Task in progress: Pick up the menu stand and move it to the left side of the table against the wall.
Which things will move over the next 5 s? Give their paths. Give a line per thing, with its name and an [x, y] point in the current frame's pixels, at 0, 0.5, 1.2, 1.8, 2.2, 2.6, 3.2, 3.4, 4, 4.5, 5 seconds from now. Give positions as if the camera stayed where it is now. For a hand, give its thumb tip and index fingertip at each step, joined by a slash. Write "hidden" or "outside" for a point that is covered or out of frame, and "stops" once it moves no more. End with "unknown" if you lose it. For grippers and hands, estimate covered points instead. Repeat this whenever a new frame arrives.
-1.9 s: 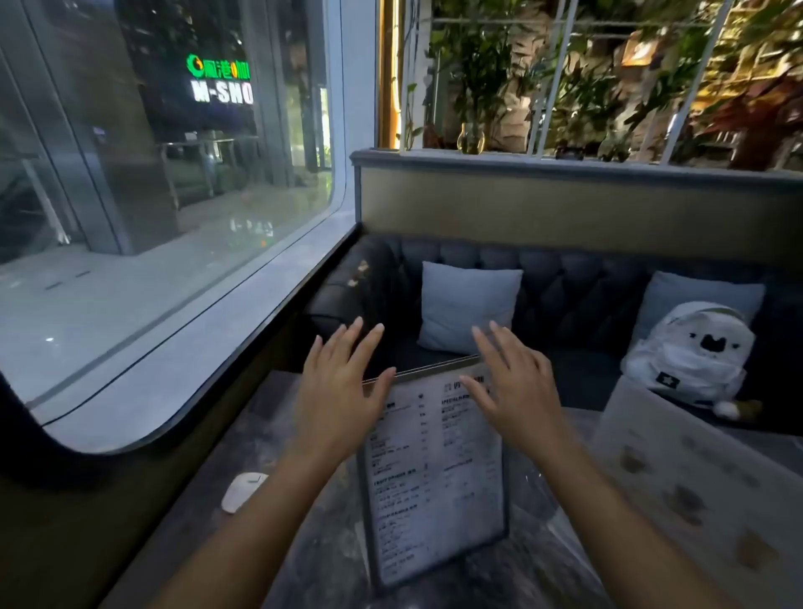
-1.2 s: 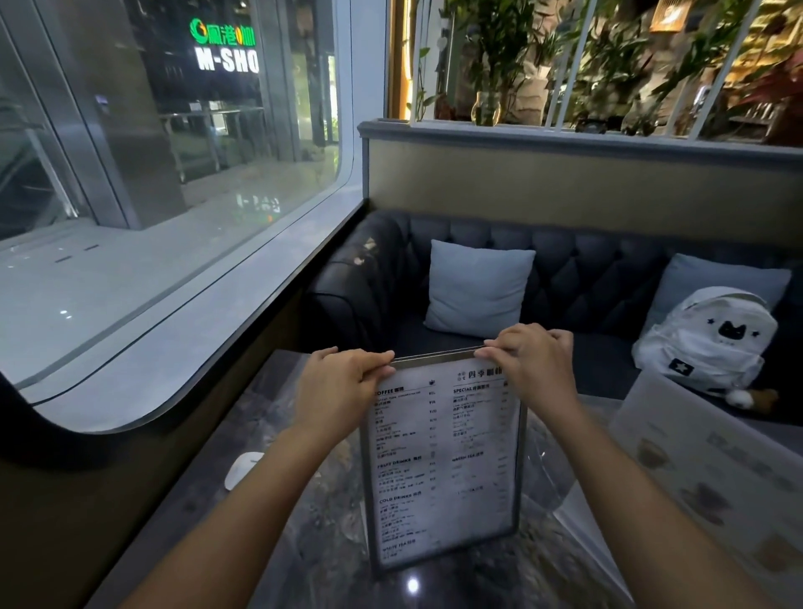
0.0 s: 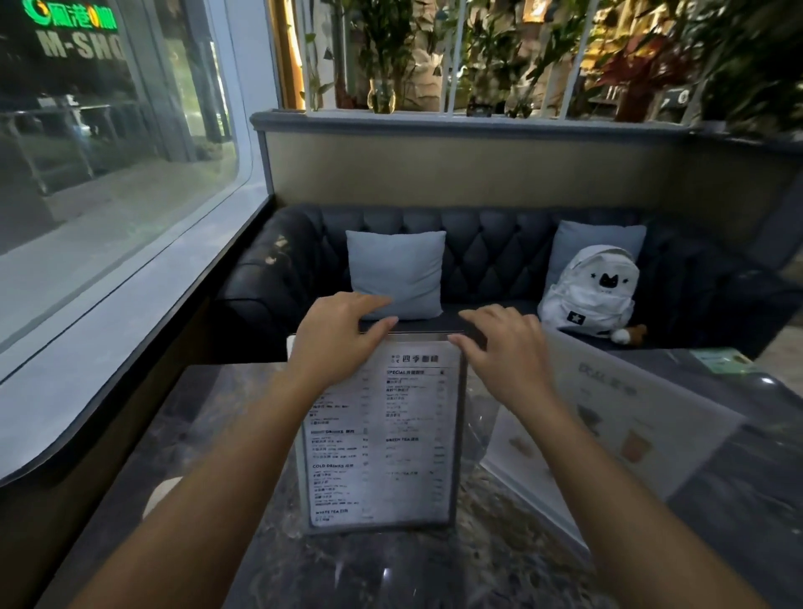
gray-framed text menu stand: [380, 437] [380, 437] [380, 437] [380, 437] [380, 437] [380, 437] [377, 435] [380, 432] [384, 430] [359, 443] [191, 520]
clear acrylic menu stand with drink pictures: [596, 433] [596, 433] [590, 441] [584, 439] stops
left hand: [395, 317]/[390, 296] [553, 327]/[566, 298] [544, 343]/[589, 330] [538, 356]/[573, 339] [549, 361]/[552, 324] [406, 326]/[403, 295] [316, 365]/[296, 317] [308, 396]/[280, 356] [303, 442]/[308, 424] [270, 470]/[275, 455] outside/[47, 608]
right hand: [453, 330]/[463, 308] [634, 362]/[635, 351] [670, 363]/[664, 354] [656, 357]/[650, 343] [628, 351]/[632, 332] [491, 323]/[497, 295] [438, 363]/[471, 326] [431, 395]/[456, 370] [456, 429]/[454, 424] [435, 431]/[428, 427] [286, 468]/[274, 468]

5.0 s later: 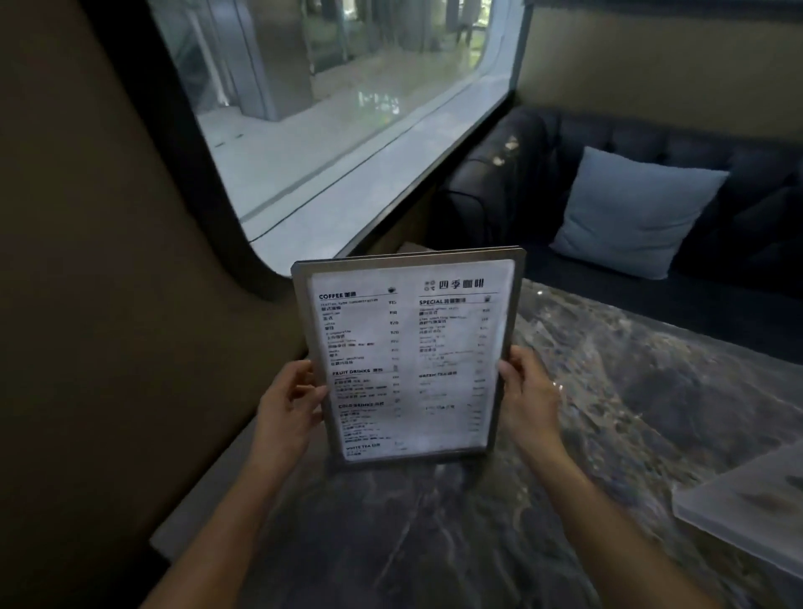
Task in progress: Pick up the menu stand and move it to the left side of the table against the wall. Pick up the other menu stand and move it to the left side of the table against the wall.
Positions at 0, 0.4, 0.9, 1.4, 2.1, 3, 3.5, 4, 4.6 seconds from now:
gray-framed text menu stand: [412, 362] [298, 403] [268, 439] [271, 431] [269, 436] [232, 414] [230, 404] [216, 410] [216, 410]
left hand: [326, 383]/[329, 371] [190, 471]/[182, 453] [144, 544]/[134, 536] [189, 576]/[182, 558] outside/[216, 606] [183, 577]/[179, 586] [177, 568]/[177, 577] [209, 565]/[194, 604] [480, 499]/[454, 458]
right hand: [500, 358]/[490, 353] [379, 373]/[373, 371] [346, 396]/[342, 388] [355, 420]/[356, 412] [358, 435]/[359, 426] [320, 417]/[331, 414] [308, 407]/[317, 410] [332, 438]/[338, 417] [542, 503]/[552, 462]

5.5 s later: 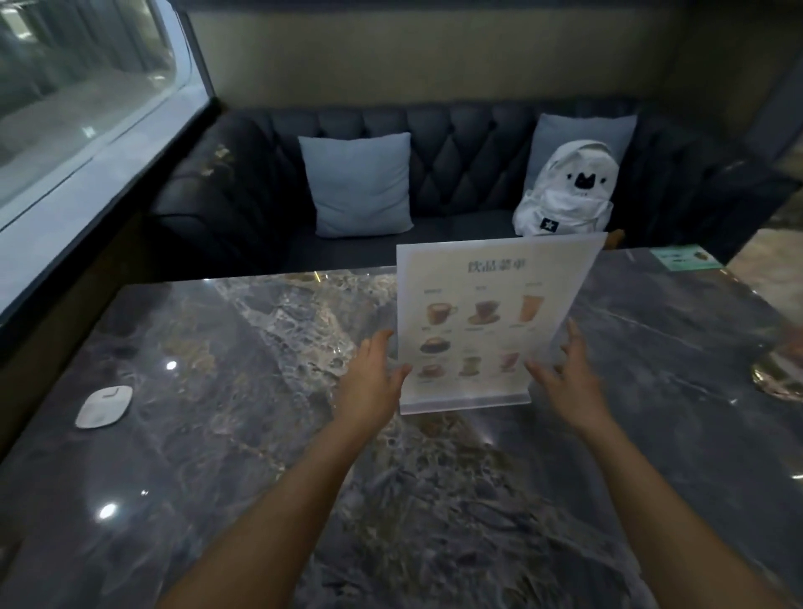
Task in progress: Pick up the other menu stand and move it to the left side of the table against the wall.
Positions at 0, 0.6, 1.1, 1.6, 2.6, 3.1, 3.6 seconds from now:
clear acrylic menu stand with drink pictures: [481, 329] [455, 330] [284, 323] [58, 364] outside outside outside
left hand: [409, 362]/[394, 330] [372, 334]/[376, 347] [184, 346]/[197, 363] outside outside outside outside
right hand: [524, 358]/[562, 318] [496, 327]/[520, 324] [330, 306]/[360, 293] [124, 327]/[160, 308] [16, 339]/[50, 324] outside outside

